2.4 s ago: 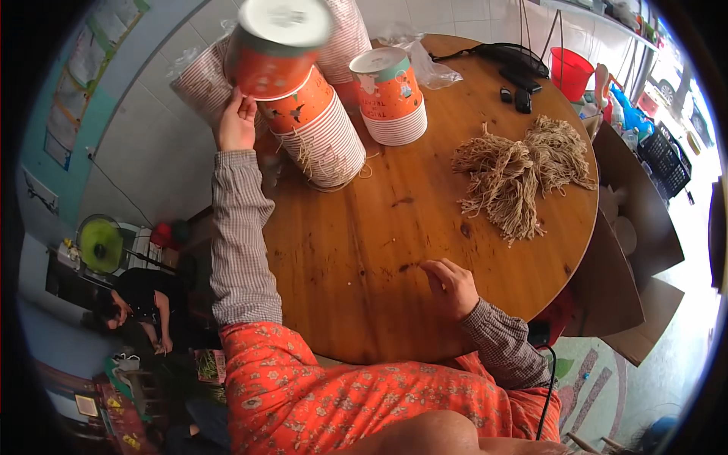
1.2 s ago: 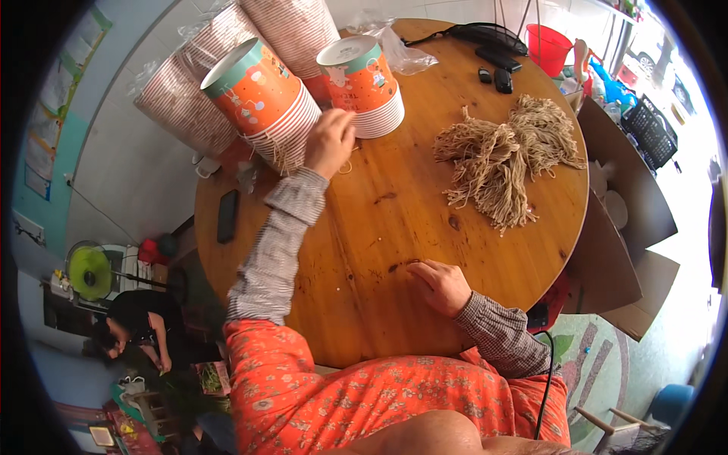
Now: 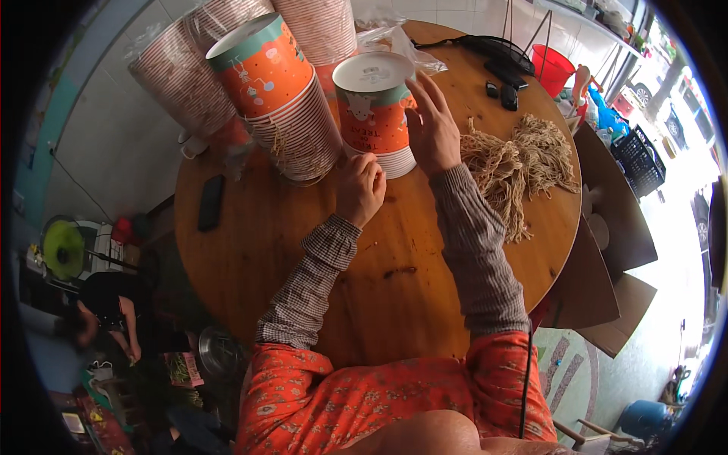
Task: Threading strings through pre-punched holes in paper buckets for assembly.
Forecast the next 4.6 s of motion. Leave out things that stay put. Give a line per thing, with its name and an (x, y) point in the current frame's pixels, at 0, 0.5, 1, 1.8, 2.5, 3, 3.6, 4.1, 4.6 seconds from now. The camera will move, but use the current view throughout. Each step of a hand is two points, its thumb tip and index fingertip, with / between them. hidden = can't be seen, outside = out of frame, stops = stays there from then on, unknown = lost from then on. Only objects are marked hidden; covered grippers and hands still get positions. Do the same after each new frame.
orange paper bucket with teal band: (374, 102) (363, 102) (361, 36) (353, 191) (361, 193) stops
short stack of paper buckets: (381, 157) (372, 157) (372, 100) (365, 93) stops
tan twine string: hidden hidden hidden (461, 193) (454, 218) (421, 238) (428, 237) (425, 238) (428, 229)
left hand: (383, 173)/(378, 171) (380, 177)/(380, 154) (392, 153)/(388, 130) (329, 231)/(323, 216) (377, 269)/(375, 271) (366, 265)/(362, 270) (368, 264)/(369, 261) (366, 265)/(365, 261) (399, 236)/(389, 210)
right hand: (410, 108)/(410, 82) (367, 99)/(367, 89) outside (464, 193)/(465, 188) (422, 251)/(420, 246) (375, 275)/(374, 265) (383, 270)/(383, 262) (383, 269)/(385, 261) (428, 232)/(428, 230)

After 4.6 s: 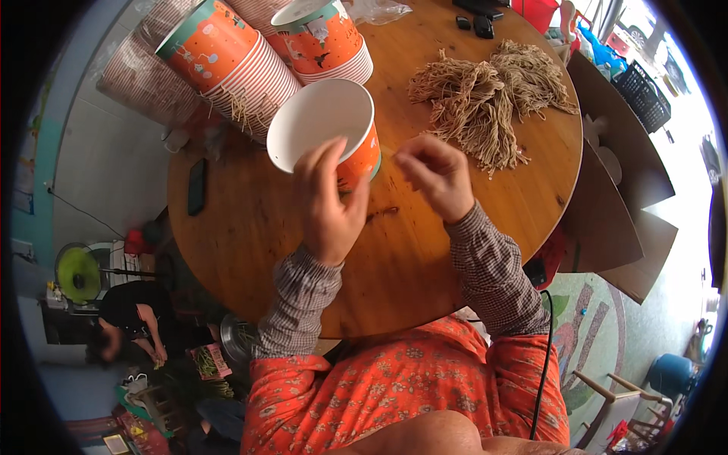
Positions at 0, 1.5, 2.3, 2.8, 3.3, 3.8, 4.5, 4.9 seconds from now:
orange paper bucket with teal band: (324, 131) (348, 125) (337, 134) (345, 138) (369, 132) (373, 130) (346, 139) (363, 131)
tan twine string: (398, 157) (397, 152) (393, 161) (402, 155) (423, 143) (428, 142) (412, 135) (433, 159)
left hand: (363, 169)/(342, 139) (379, 154)/(383, 136) (376, 153)/(376, 155) (389, 149)/(391, 149) (413, 164)/(408, 163) (412, 149)/(412, 144) (408, 150)/(413, 148) (415, 131)/(420, 138)
right hand: (397, 160)/(399, 159) (399, 158)/(399, 157) (390, 171)/(393, 164) (395, 165)/(395, 149) (420, 149)/(421, 148) (438, 137)/(434, 133) (414, 122)/(413, 91) (445, 154)/(446, 145)

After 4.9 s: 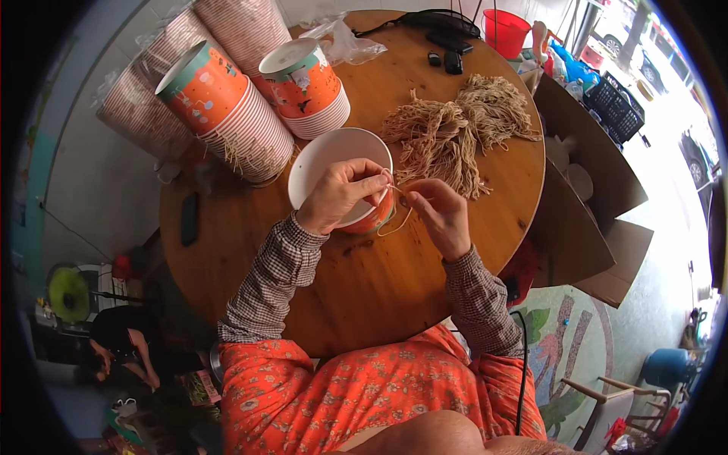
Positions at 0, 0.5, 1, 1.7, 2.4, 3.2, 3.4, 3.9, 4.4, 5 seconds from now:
orange paper bucket with teal band: (341, 176) (346, 177) (353, 182) (348, 184) (353, 184) (341, 177) (344, 177) (350, 185) (359, 191) (370, 185)
tan twine string: (400, 199) (402, 197) (406, 205) (408, 208) (402, 193) (397, 182) (396, 184) (392, 193) (404, 201) (415, 199)
left hand: (384, 177)/(389, 182) (385, 181)/(387, 182) (381, 172)/(388, 182) (388, 185)/(398, 181) (389, 183)/(399, 181) (387, 185)/(390, 181) (382, 183)/(386, 181) (377, 174)/(389, 181) (390, 184)/(402, 186) (397, 203)/(395, 204)
right hand: (412, 193)/(413, 185) (416, 183)/(412, 176) (414, 193)/(415, 182) (413, 176)/(409, 171) (410, 179)/(405, 182) (399, 189)/(399, 188) (399, 188)/(401, 188) (393, 188)/(395, 181) (405, 185)/(408, 182) (422, 181)/(426, 179)

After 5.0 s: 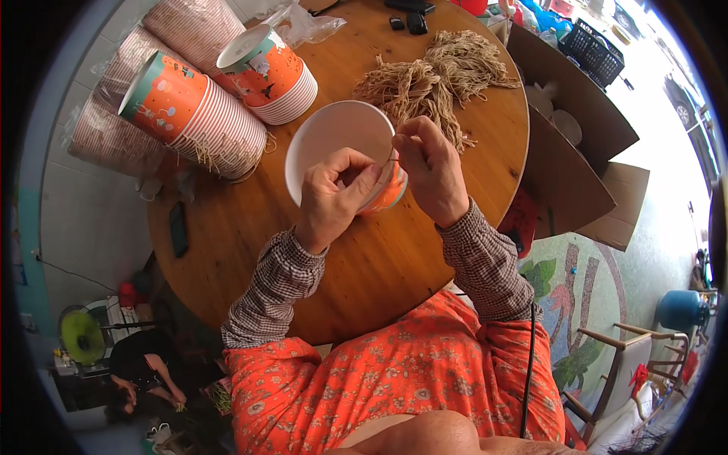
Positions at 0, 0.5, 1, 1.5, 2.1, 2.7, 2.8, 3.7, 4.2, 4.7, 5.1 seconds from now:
orange paper bucket with teal band: (344, 155) (350, 158) (355, 160) (355, 160) (346, 186) (329, 196) stops
tan twine string: (394, 160) (395, 171) (385, 162) (404, 156) (400, 169) (367, 160) (371, 171) (378, 188) (372, 193) (369, 199) (361, 204)
left hand: (375, 168)/(373, 170) (387, 167)/(384, 157) (391, 166)/(392, 157) (395, 190)/(384, 190) (285, 211)/(290, 203) (390, 249)/(397, 229) (376, 248)/(382, 234) (409, 256)/(407, 250) (384, 256)/(385, 259) (380, 257)/(378, 264) (388, 261)/(375, 256)
right hand: (398, 140)/(401, 138) (395, 148)/(399, 144) (391, 150)/(397, 136) (430, 89)/(436, 79) (453, 132)/(439, 128) (414, 138)/(402, 129) (425, 149)/(413, 142) (422, 259)/(414, 245) (401, 263)/(397, 253) (398, 262)/(397, 253) (397, 254)/(397, 244)

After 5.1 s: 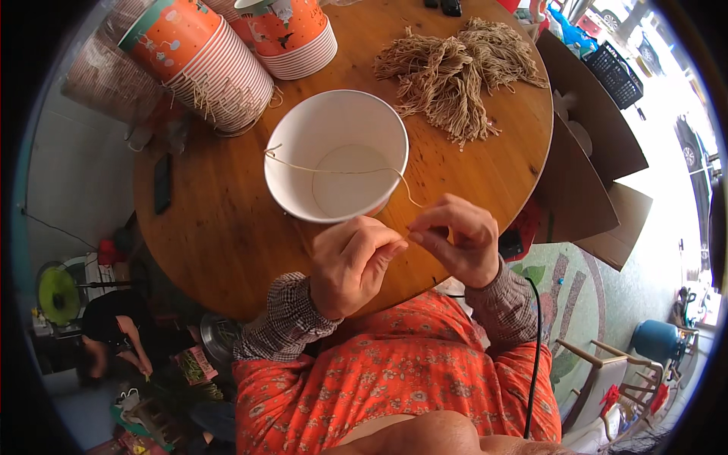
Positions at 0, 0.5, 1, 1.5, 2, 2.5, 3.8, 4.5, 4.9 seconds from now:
orange paper bucket with teal band: (337, 157) (317, 131) (320, 127) (320, 123) (294, 129) (288, 135) (301, 119) (308, 115) (308, 115)
tan twine string: (381, 171) (362, 67) (353, 112) (353, 115) (352, 102) (350, 110) (353, 95) (343, 107) (365, 99)
left hand: (404, 241)/(390, 234) (333, 126)/(332, 115) (318, 115)/(325, 95) (324, 121)/(331, 100) (331, 127)/(336, 116) (331, 131)/(331, 128) (337, 121)/(344, 120) (331, 107)/(328, 104) (363, 125)/(351, 92)
right hand: (413, 235)/(416, 224) (435, 60)/(430, 58) (369, 116)/(367, 114) (361, 122)/(366, 118) (351, 134)/(356, 121) (347, 136)/(350, 125) (376, 119)/(378, 109) (373, 127)/(375, 105) (379, 121)/(380, 101)

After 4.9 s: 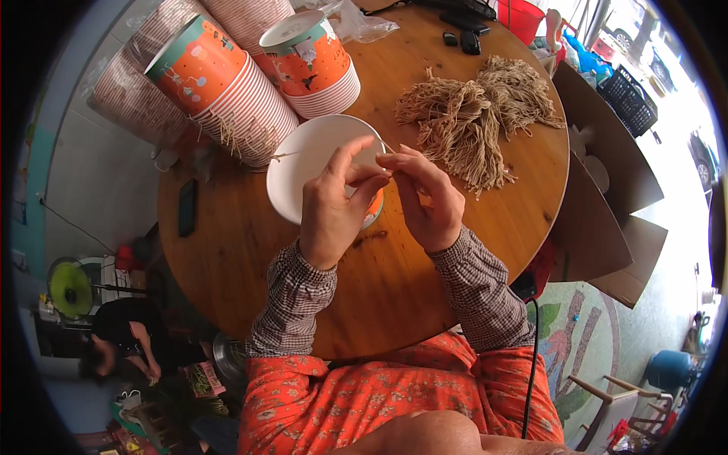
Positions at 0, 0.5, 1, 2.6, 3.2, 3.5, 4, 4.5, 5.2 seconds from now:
orange paper bucket with teal band: (325, 172) (325, 172) (325, 172) (344, 180) (319, 195) (319, 203) (352, 200) (361, 198) (378, 207)
tan twine string: (384, 154) (326, 172) (327, 163) (387, 167) (340, 213) (333, 212) (366, 222) (367, 192) (381, 214)
left hand: (382, 178)/(372, 145) (388, 178)/(365, 120) (391, 184)/(373, 125) (363, 173)/(365, 158) (334, 187)/(323, 187) (312, 206)/(311, 205) (356, 232)/(352, 229) (362, 228)/(370, 225) (357, 221)/(355, 222)
right hand: (397, 176)/(399, 159) (395, 181)/(396, 160) (397, 179)/(399, 157) (416, 167)/(417, 161) (355, 228)/(357, 221) (358, 209)/(361, 202) (392, 229)/(394, 225) (367, 229)/(363, 217) (376, 236)/(383, 229)

